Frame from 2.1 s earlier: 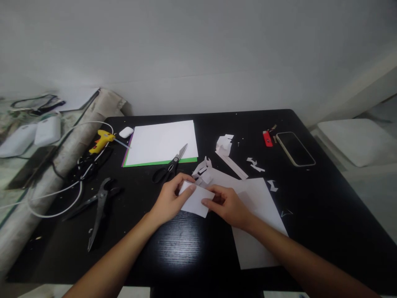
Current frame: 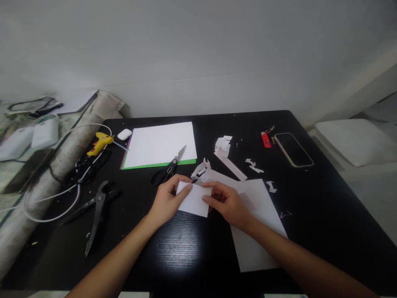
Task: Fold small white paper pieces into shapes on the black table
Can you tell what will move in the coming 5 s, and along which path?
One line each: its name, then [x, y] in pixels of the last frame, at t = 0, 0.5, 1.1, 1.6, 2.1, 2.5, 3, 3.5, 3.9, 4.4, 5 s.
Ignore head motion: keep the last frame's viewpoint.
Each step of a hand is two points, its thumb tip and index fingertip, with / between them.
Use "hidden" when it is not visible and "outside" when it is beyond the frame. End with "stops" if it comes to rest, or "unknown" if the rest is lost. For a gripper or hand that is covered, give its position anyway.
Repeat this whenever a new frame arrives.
white paper sheet: [194, 199] [195, 199] [194, 196] [171, 172] [155, 160] stops
creased white paper strip: [199, 169] [199, 169] [199, 169] [199, 169] [199, 169] [199, 169] [196, 174] [209, 182] [209, 183] [206, 185] [207, 186]
folded white paper piece with tabs: hidden hidden hidden [197, 187] [197, 187] [195, 188] [195, 188] [202, 196] stops
left hand: [191, 185]/[190, 184] [191, 185]/[190, 184] [191, 183]/[189, 178] [162, 165]/[159, 160] [181, 179]/[183, 166] [189, 183]/[195, 180] [185, 182]/[184, 182] [200, 195]/[200, 193] [201, 197]/[199, 193] [199, 197]/[198, 195] [198, 198]/[196, 195]
right hand: [202, 198]/[200, 187] [203, 196]/[200, 187] [204, 194]/[200, 184] [205, 192]/[203, 182] [203, 194]/[203, 195] [202, 194]/[203, 196] [207, 191]/[206, 186] [204, 190]/[206, 189] [205, 191]/[208, 189] [207, 189]/[210, 186] [204, 195]/[206, 190]

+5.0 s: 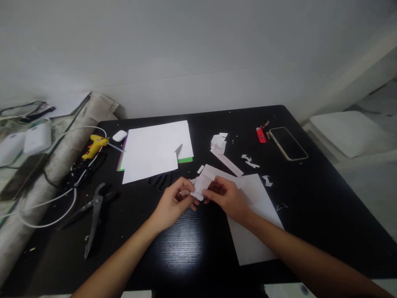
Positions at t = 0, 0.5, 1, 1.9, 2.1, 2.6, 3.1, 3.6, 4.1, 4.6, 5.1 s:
creased white paper strip: [203, 183] [203, 182] [204, 182] [201, 185] [199, 184] [200, 182] [202, 180] [199, 182] [195, 182] [194, 186] [196, 195]
folded white paper piece with tabs: [198, 193] [199, 193] [199, 193] hidden hidden hidden hidden hidden hidden [199, 190] [195, 201]
left hand: [196, 195]/[193, 192] [198, 194]/[196, 192] [198, 192]/[194, 185] [194, 191]/[194, 186] [191, 190]/[191, 184] [190, 191]/[190, 184] [189, 189]/[188, 183] [188, 185]/[185, 182] [185, 184]/[187, 179] [186, 186]/[188, 181] [190, 198]/[204, 188]
right hand: [200, 192]/[202, 188] [200, 194]/[203, 188] [201, 193]/[201, 186] [208, 181]/[208, 174] [209, 180]/[208, 175] [211, 179]/[212, 177] [217, 174]/[213, 174] [212, 183]/[208, 180] [205, 190]/[206, 179] [202, 194]/[203, 187] [200, 201]/[202, 198]

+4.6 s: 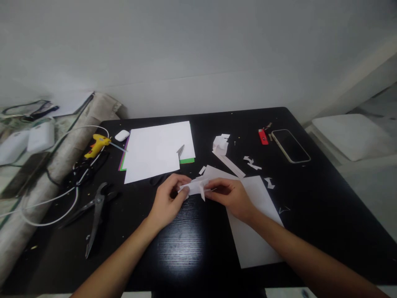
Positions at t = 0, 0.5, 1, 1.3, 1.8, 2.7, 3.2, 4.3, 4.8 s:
creased white paper strip: [196, 187] [198, 196] [199, 194] [199, 195] [210, 207] [209, 206] [196, 191] [194, 189] [196, 192]
folded white paper piece with tabs: [200, 191] [197, 202] [210, 212] [199, 211] [218, 218] [217, 216] [208, 206] [197, 208] [197, 208]
left hand: [187, 187]/[190, 181] [191, 199]/[206, 189] [197, 199]/[200, 194] [198, 203]/[201, 197] [202, 210]/[204, 203] [203, 209]/[198, 209] [193, 192]/[190, 197] [194, 200]/[192, 175] [188, 203]/[196, 202]
right hand: [204, 195]/[205, 188] [201, 202]/[204, 199] [205, 194]/[209, 192] [206, 192]/[206, 185] [207, 191]/[206, 188] [207, 192]/[207, 191] [200, 202]/[202, 187] [207, 207]/[202, 194] [212, 202]/[204, 193]

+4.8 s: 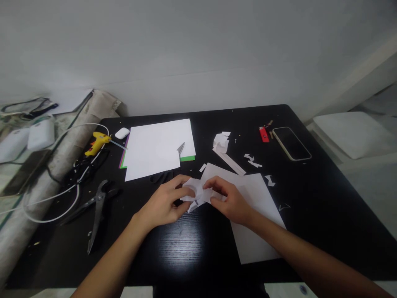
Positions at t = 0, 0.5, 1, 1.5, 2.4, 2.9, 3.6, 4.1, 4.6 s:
creased white paper strip: [196, 190] [195, 186] [189, 192] [189, 190] [191, 188] [197, 188] [198, 182] [192, 183] [193, 179]
left hand: [188, 200]/[196, 199] [193, 189]/[187, 188] [197, 193]/[195, 181] [190, 187]/[191, 185] [188, 179]/[186, 178] [197, 191]/[190, 174] [192, 193]/[197, 177] [192, 191]/[191, 185] [191, 187]/[191, 181]
right hand: [212, 199]/[204, 190] [213, 198]/[202, 191] [212, 199]/[199, 194] [210, 200]/[197, 195] [209, 200]/[198, 195] [202, 203]/[199, 192] [202, 197]/[204, 189] [200, 205]/[200, 188] [203, 195]/[204, 185]

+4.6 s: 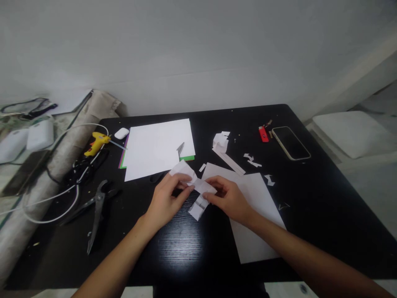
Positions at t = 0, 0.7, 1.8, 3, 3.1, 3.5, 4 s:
creased white paper strip: [192, 179] [193, 178] [191, 183] [192, 191] [192, 191] [192, 192] [188, 180]
left hand: [191, 187]/[190, 181] [193, 190]/[197, 186] [196, 191]/[201, 184] [194, 193]/[202, 188] [194, 194]/[202, 188] [192, 195]/[200, 186] [191, 189]/[188, 182]

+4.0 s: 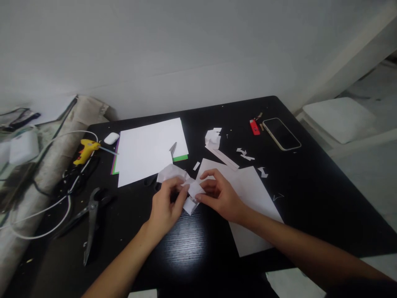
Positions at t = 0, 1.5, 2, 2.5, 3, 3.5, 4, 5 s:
creased white paper strip: [181, 180] [199, 179] [198, 199] [200, 203] [196, 204] [191, 199] stops
left hand: [186, 189]/[182, 182] [186, 189]/[188, 190] [184, 186]/[185, 184] [186, 185]/[187, 187] [184, 189]/[186, 187] [176, 195]/[177, 196] [179, 195]/[180, 196] [178, 198]/[180, 199]
right hand: [195, 197]/[201, 181] [204, 182]/[202, 170] [195, 198]/[194, 193] [196, 192]/[198, 193] [200, 195]/[198, 189] [197, 207]/[199, 195] [194, 209]/[197, 197] [197, 216]/[197, 199]

